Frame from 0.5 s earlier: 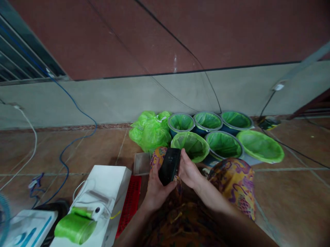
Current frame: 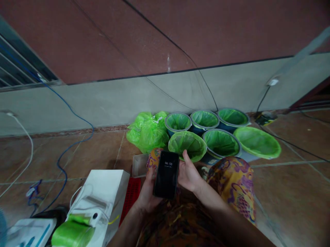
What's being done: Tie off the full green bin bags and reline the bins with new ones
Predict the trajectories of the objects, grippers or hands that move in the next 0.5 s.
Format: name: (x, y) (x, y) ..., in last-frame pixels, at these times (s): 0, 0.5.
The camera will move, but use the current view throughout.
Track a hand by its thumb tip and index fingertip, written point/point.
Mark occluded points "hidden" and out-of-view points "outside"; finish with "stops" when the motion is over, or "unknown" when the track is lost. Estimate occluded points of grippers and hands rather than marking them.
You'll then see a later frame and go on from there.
black smartphone: (167, 174) (162, 168)
right hand: (183, 149)/(165, 155) (171, 160)/(167, 164)

